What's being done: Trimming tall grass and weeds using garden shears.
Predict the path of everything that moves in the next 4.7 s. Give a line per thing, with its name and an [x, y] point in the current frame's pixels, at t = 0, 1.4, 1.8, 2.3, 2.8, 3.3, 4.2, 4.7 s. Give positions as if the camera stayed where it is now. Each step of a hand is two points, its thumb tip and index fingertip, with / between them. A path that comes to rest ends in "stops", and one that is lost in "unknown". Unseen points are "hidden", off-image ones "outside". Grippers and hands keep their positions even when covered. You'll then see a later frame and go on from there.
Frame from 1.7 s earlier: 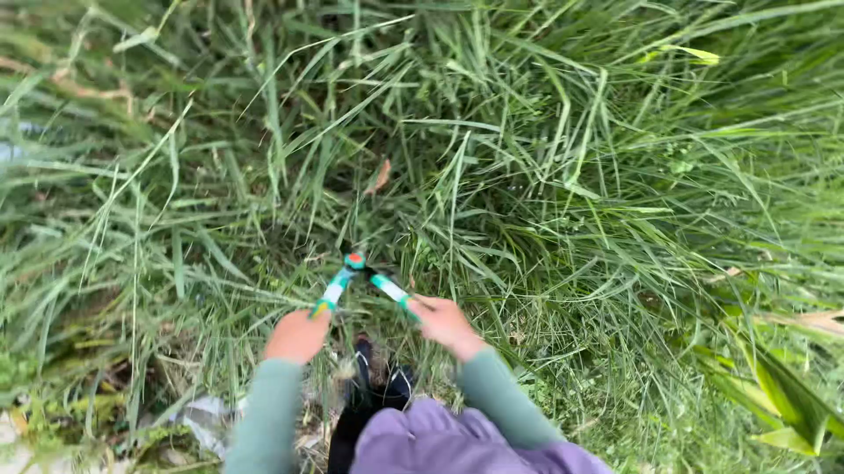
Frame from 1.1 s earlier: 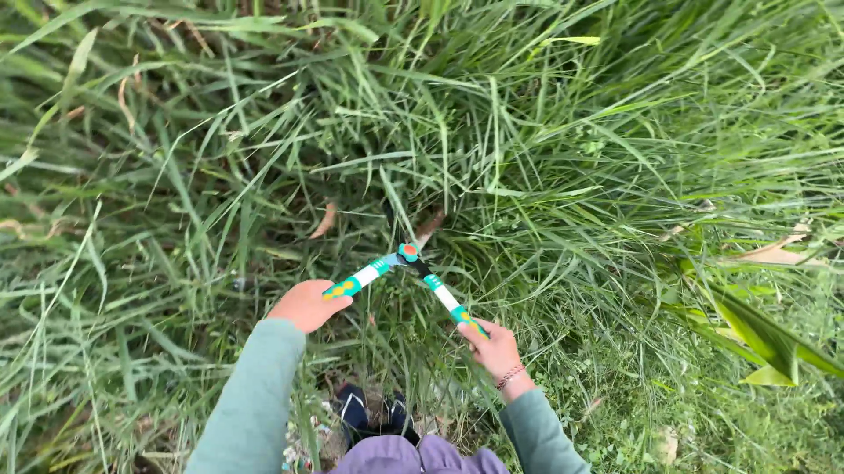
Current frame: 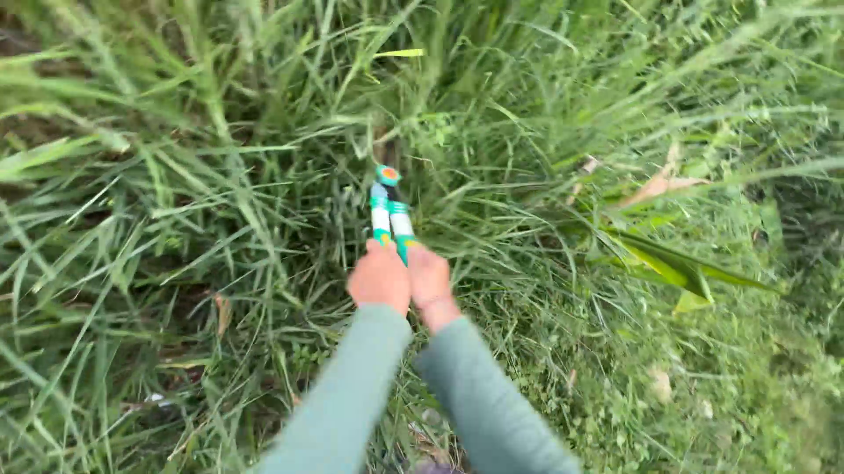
green and white garden shears: [388, 182] [428, 432] [414, 448] [432, 461] [454, 386] [443, 309] [424, 303] [430, 292]
left hand: [390, 245]/[379, 256] outside outside outside [395, 424]/[381, 448] [386, 354]/[389, 340] [338, 317]/[328, 337] [352, 336]/[349, 344]
right hand: [411, 249]/[408, 246] outside outside outside outside [479, 375]/[469, 384] [502, 342]/[491, 352] [498, 350]/[483, 348]

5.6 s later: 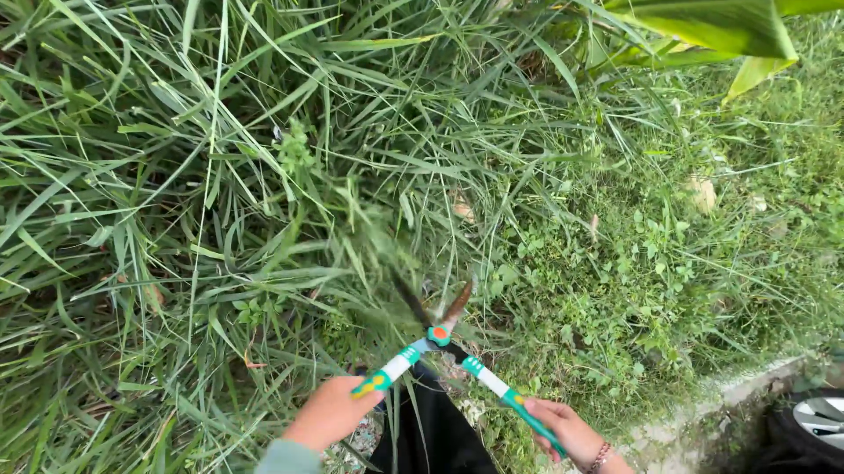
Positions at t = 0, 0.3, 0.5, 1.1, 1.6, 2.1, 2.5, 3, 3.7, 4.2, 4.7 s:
green and white garden shears: [439, 337] [416, 291] [394, 266] [416, 210] [455, 228] [484, 105] outside outside outside [474, 133] [360, 19]
left hand: [379, 396]/[369, 399] [369, 353]/[355, 358] [345, 319]/[329, 321] [377, 263]/[366, 266] [366, 267]/[363, 265] [395, 141]/[390, 147] [440, 73]/[432, 89] [471, 76]/[470, 96] [563, 65]/[544, 78] [389, 214]/[375, 207] [380, 80]/[385, 98]
right hand: [529, 404]/[515, 408] [488, 354]/[474, 353] [464, 327]/[450, 332] [457, 285]/[449, 292] [528, 304]/[512, 302] [557, 185]/[537, 187] [507, 82]/[492, 98] [524, 67]/[507, 70] [592, 74]/[575, 68] [571, 211]/[556, 192] [411, 91]/[420, 83]

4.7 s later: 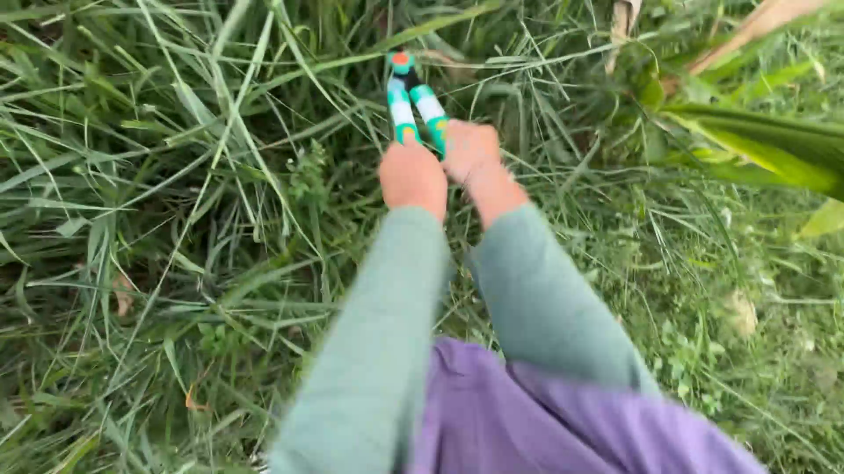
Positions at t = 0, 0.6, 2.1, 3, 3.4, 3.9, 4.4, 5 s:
green and white garden shears: [402, 68] [363, 176] [253, 276] outside outside outside outside outside
left hand: [408, 134]/[410, 152] [255, 255]/[243, 279] [143, 422]/[161, 397] outside outside outside outside outside
right hand: [441, 149]/[452, 143] [507, 223]/[483, 213] [403, 335]/[396, 311] [26, 155]/[64, 154] outside/[15, 156] outside [43, 311]/[74, 275] outside

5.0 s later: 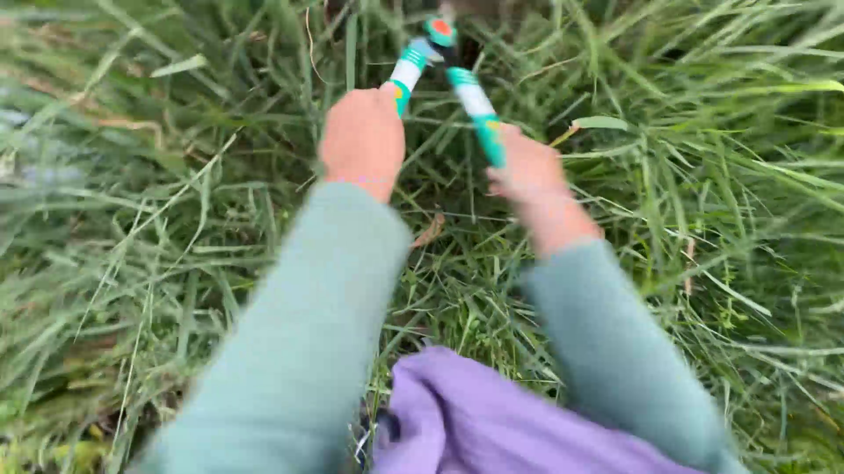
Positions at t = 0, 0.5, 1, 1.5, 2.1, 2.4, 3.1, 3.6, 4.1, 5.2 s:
green and white garden shears: [439, 37] [453, 72] [361, 222] [298, 51] [317, 139] [266, 203] [137, 99] [324, 285] [572, 396] outside
left hand: [388, 87]/[382, 113] [336, 121]/[339, 149] [238, 336]/[243, 327] [271, 148]/[275, 175] [218, 249]/[218, 277] [139, 333]/[162, 325] [184, 206]/[211, 217] [232, 424]/[235, 412] unknown
right hand: [499, 127]/[489, 137] [569, 164]/[560, 195] [494, 325]/[483, 318] [378, 139]/[384, 160] [481, 207]/[470, 198] [456, 229]/[442, 216] [255, 174]/[260, 164] [453, 405]/[449, 394] outside outside

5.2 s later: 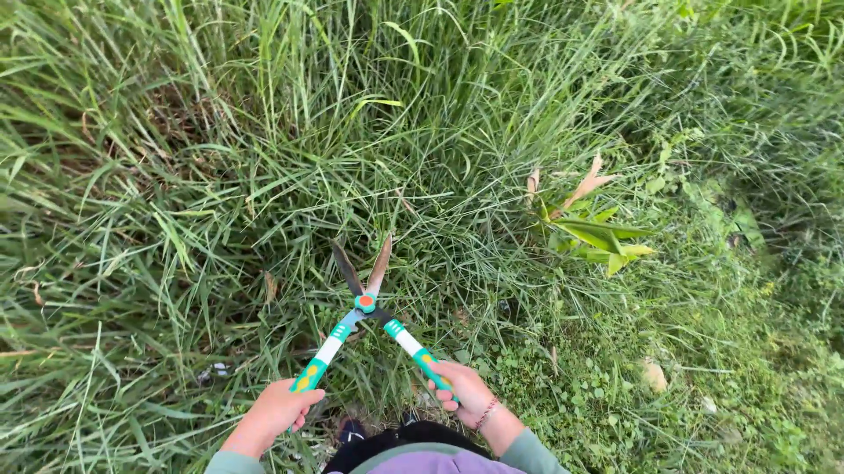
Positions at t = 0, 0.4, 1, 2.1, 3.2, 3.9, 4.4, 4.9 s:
green and white garden shears: [365, 305] [357, 314] [365, 324] [383, 296] [389, 267] [434, 351] [389, 357] [381, 388]
left hand: [323, 393]/[306, 405] [317, 397]/[302, 411] [324, 393]/[308, 407] [347, 332]/[337, 346] [373, 304]/[368, 314] [398, 380]/[389, 402] [376, 402]/[377, 426] [361, 450]/[352, 470]
right hand: [434, 364]/[427, 365] [429, 364]/[424, 368] [434, 369]/[428, 373] [429, 336]/[426, 337] [422, 305]/[420, 302] [489, 375]/[488, 388] [432, 360]/[434, 369] [435, 403]/[430, 400]

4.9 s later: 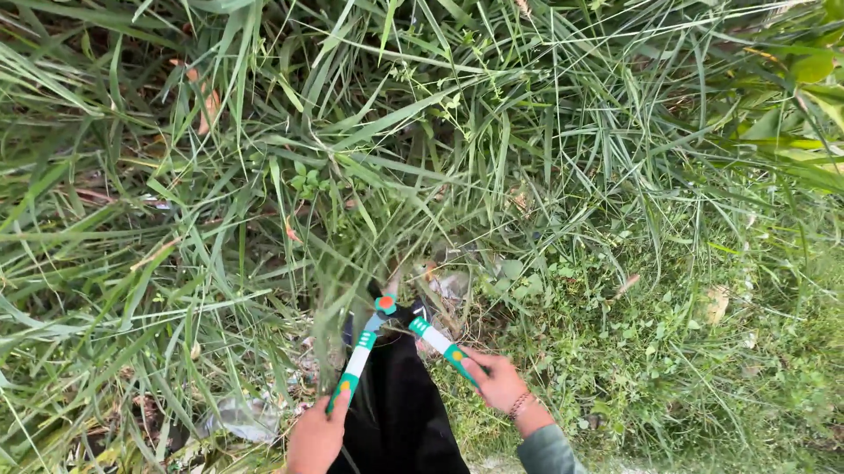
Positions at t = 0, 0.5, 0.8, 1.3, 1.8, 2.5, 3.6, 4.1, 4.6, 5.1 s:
green and white garden shears: [386, 308] [368, 276] [375, 274] [385, 246] [324, 206] [286, 116] [280, 174] [280, 173] [285, 115] [298, 141]
left hand: [345, 394]/[331, 401] [304, 359]/[290, 357] [318, 351]/[305, 360] [333, 316]/[321, 322] [234, 276]/[227, 298] [264, 228]/[261, 245] [213, 268]/[208, 275] [225, 248]/[231, 266] [302, 247]/[292, 258] [327, 284]/[318, 269]
right hand: [464, 365]/[457, 349] [451, 335]/[445, 319] [457, 316]/[450, 305] [465, 299]/[460, 288] [435, 245]/[425, 236] [377, 214]/[375, 201] [390, 240]/[384, 231] [377, 229]/[373, 224] [314, 252]/[324, 223] [335, 271]/[337, 251]

